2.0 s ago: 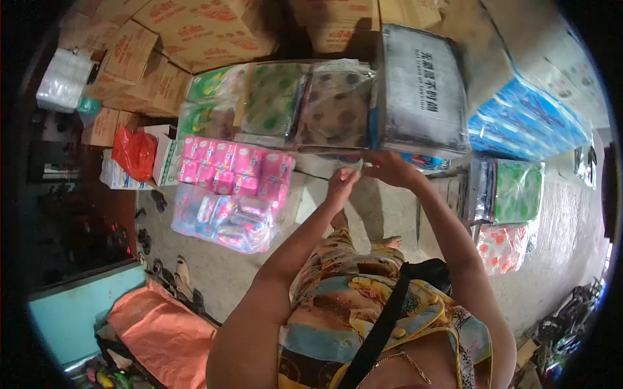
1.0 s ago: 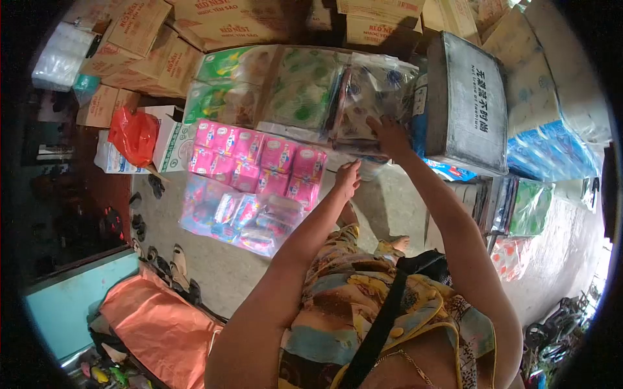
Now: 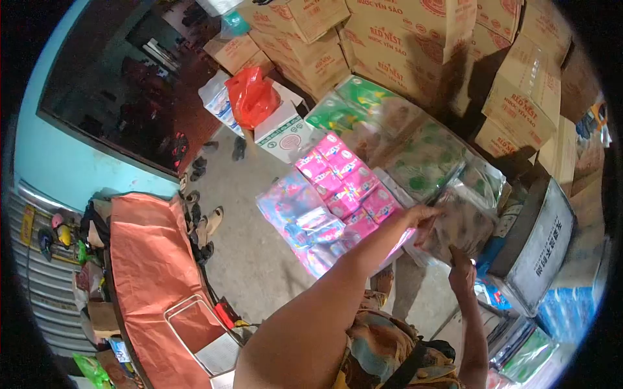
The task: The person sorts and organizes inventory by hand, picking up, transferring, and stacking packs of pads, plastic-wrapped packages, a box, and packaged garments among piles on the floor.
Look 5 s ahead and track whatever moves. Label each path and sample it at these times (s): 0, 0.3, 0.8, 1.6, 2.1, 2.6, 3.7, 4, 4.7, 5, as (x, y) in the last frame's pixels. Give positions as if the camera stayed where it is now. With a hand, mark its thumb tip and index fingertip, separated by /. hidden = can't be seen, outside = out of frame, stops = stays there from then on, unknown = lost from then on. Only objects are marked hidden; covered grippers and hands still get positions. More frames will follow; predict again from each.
bundle of blue-dotted packaged garments: (458, 224) (457, 223) (461, 224) (528, 361) outside outside outside stops
left hand: (444, 209)/(440, 219) (448, 222)/(448, 215) (444, 233)/(440, 219) (512, 375)/(524, 365) (512, 388)/(519, 382) outside/(514, 387) (487, 379)/(486, 362) (492, 349)/(488, 340) (431, 244)/(428, 249) (435, 234)/(430, 240)
right hand: (458, 260)/(454, 247) (455, 269)/(453, 253) (438, 301)/(459, 268) (504, 380)/(506, 369) outside outside outside (503, 362)/(508, 358) (463, 249)/(468, 238) (458, 247)/(468, 227)

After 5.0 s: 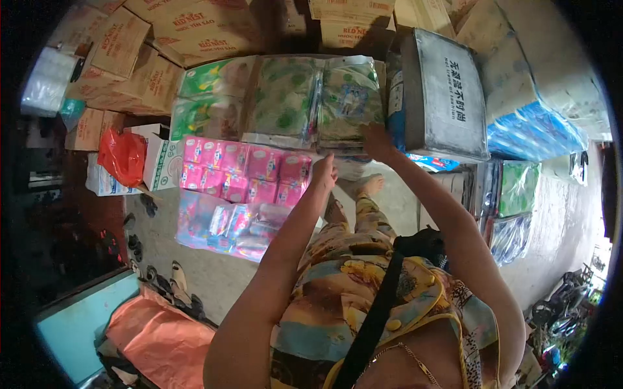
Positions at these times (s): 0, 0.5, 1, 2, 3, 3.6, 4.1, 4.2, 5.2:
bundle of green-dotted packaged garments with blue label: (349, 103) (349, 103) (355, 106) (432, 49) (491, 78) (511, 197) (520, 218) (528, 202) (525, 185)
left hand: (332, 151)/(333, 159) (332, 142)/(331, 147) (299, 119)/(321, 122) (377, 85)/(361, 38) (476, 83)/(471, 60) (504, 190)/(509, 168) (513, 201)/(518, 191) (526, 182)/(529, 169) (533, 184)/(533, 168)
right hand: (364, 147)/(360, 124) (361, 148)/(354, 123) (365, 137)/(359, 127) (510, 153)/(502, 101) (522, 143)/(533, 131) (516, 233)/(521, 226) (523, 236)/(524, 235) (532, 219)/(532, 218) (534, 182)/(536, 172)

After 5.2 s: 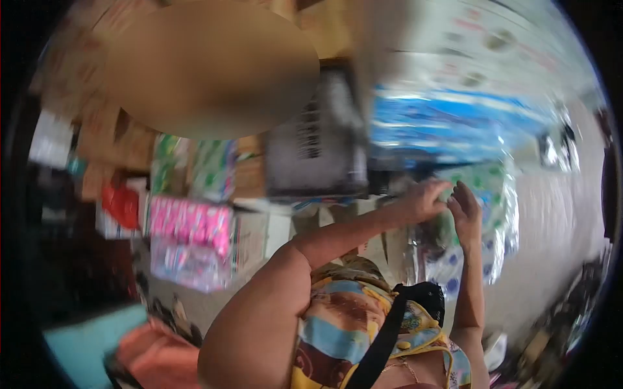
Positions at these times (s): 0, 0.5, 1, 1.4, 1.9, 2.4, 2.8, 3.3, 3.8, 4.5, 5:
bundle of green-dotted packaged garments: (212, 169) (212, 169) (212, 169) (208, 156) (200, 149) (230, 162) (405, 275) (473, 282) (468, 257) stops
left hand: (444, 205)/(446, 183) (244, 187)/(244, 179) (201, 187)/(196, 184) (200, 180)/(198, 179) (181, 166)/(184, 166) (202, 196)/(212, 183) (372, 275)/(375, 262) (466, 277)/(471, 256) (406, 259)/(407, 238) (287, 268)/(280, 251) (196, 279)/(190, 271)
right hand: (451, 201)/(460, 184) (240, 195)/(238, 184) (220, 166)/(226, 168) (212, 160)/(220, 158) (200, 153)/(202, 152) (236, 225)/(248, 191) (411, 325)/(431, 304) (468, 313)/(475, 305) (470, 285)/(483, 292) (267, 210)/(269, 186) (248, 199)/(245, 182)

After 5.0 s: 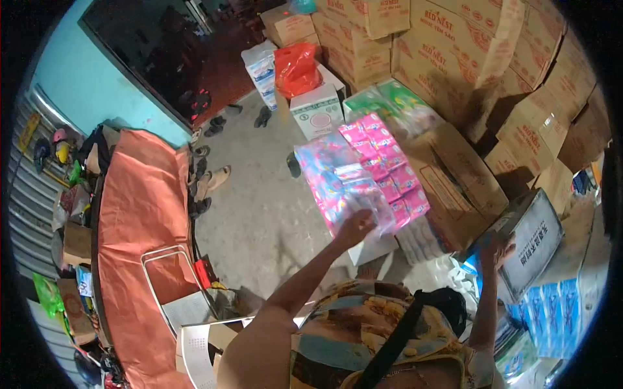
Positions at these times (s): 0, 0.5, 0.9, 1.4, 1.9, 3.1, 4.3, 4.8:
clear bag of blue and pink pad packs: (341, 185) (341, 185) (341, 185) (341, 185) (341, 185) (341, 181) (360, 169) (386, 182)
left hand: (376, 227)/(372, 212) (379, 242)/(377, 228) (375, 245)/(372, 231) (350, 218)/(349, 205) (322, 164)/(324, 154) (324, 146)/(324, 146) (376, 137)/(385, 139) (412, 154)/(416, 158)
right hand: (486, 238)/(497, 229) (504, 247)/(508, 238) (498, 247)/(505, 236) (475, 240)/(479, 236) (398, 259)/(412, 255) (372, 222)/(379, 234) (336, 217)/(334, 220) (346, 226)/(349, 225)

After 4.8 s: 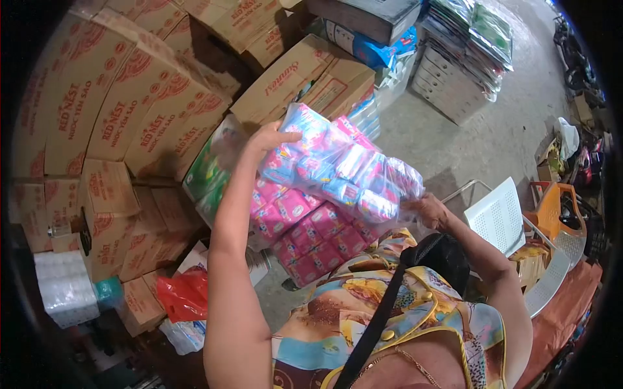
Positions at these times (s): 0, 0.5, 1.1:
clear bag of blue and pink pad packs: (341, 167) (349, 77) (337, 62)
left hand: (302, 137)/(299, 133) (310, 41)/(301, 35) (361, 97)/(354, 83)
right hand: (405, 205)/(400, 202) (397, 121)/(391, 120) (369, 88)/(373, 91)

